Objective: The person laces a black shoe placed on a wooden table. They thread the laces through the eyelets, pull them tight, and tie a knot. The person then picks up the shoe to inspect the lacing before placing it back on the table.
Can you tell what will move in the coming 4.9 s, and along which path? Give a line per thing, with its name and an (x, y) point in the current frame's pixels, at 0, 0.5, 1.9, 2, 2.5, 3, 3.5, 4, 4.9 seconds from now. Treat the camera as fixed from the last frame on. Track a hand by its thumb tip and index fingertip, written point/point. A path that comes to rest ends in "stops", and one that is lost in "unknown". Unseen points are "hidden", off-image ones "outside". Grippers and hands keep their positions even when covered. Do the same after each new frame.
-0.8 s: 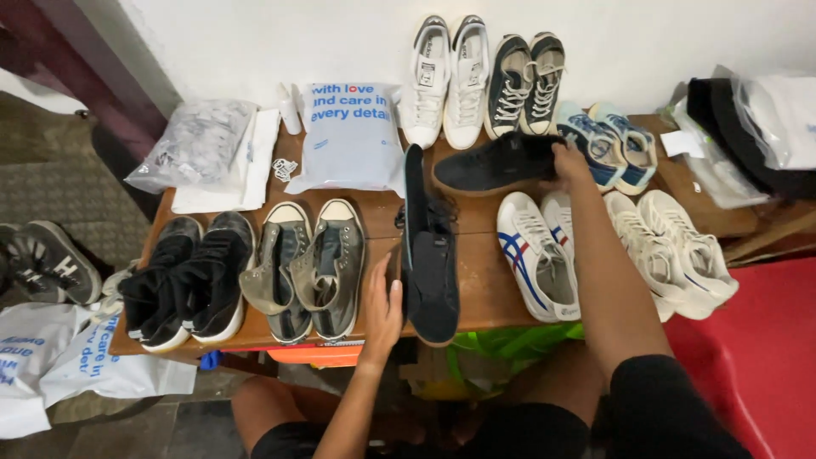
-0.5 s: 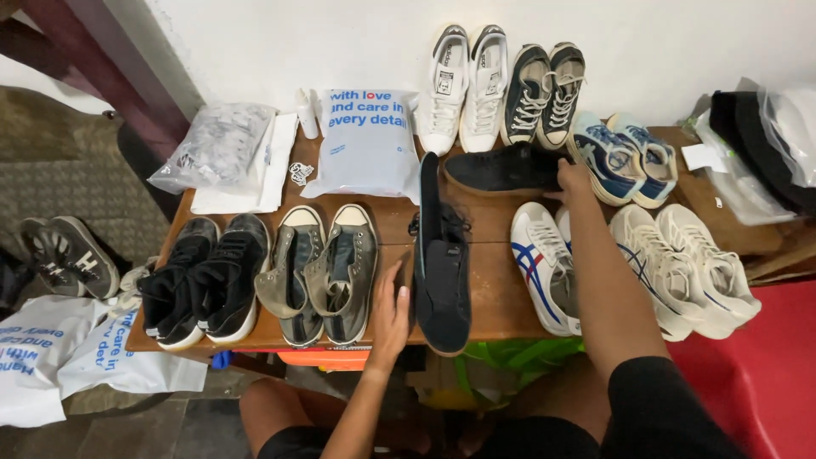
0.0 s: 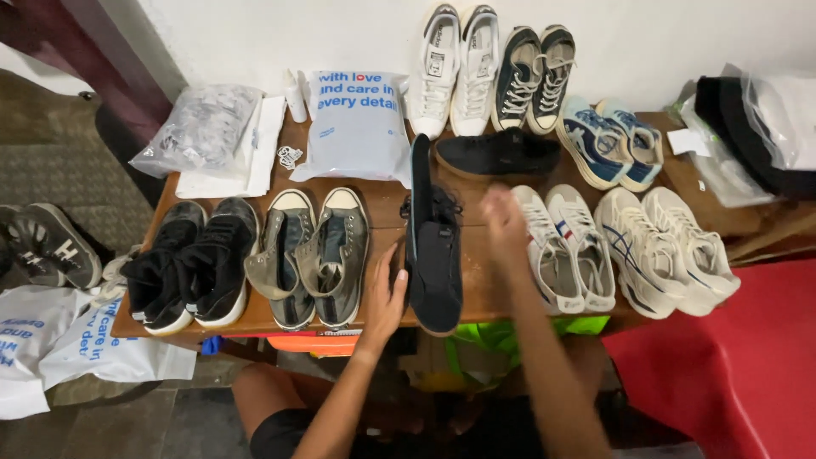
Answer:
black insole: (420, 186) (420, 186) (420, 186) (420, 186) (420, 186) (420, 186) (433, 137) (498, 220) (485, 247)
left hand: (401, 270)/(394, 244) (423, 279)/(406, 249) (434, 287)/(407, 245) (438, 288)/(408, 244) (431, 283)/(407, 244) (430, 283)/(408, 245) stops
right hand: (488, 209)/(492, 194) (464, 256)/(456, 245) (464, 252)/(457, 241) (465, 251)/(458, 241) (463, 252)/(462, 236) (442, 166)/(465, 142) (452, 96)/(451, 103) (510, 167)/(517, 161) (451, 200)/(440, 189)

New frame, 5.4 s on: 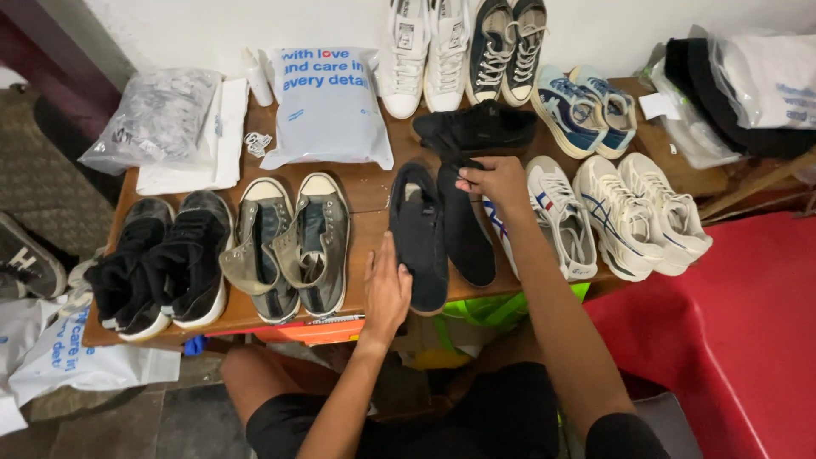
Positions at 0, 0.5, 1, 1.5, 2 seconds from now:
unlaced black sneaker with gum sole: (418, 238) (417, 216) (429, 236) stops
black shoelace: (449, 150) (363, 215) (373, 211) stops
left hand: (403, 268)/(391, 233) (412, 269)/(393, 236) (425, 245)/(414, 204) (412, 235)/(420, 199) (408, 231)/(415, 212)
right hand: (458, 172)/(464, 162) (352, 254)/(368, 248) (463, 223)/(474, 203) (442, 239)/(434, 193) (431, 219)/(434, 209)

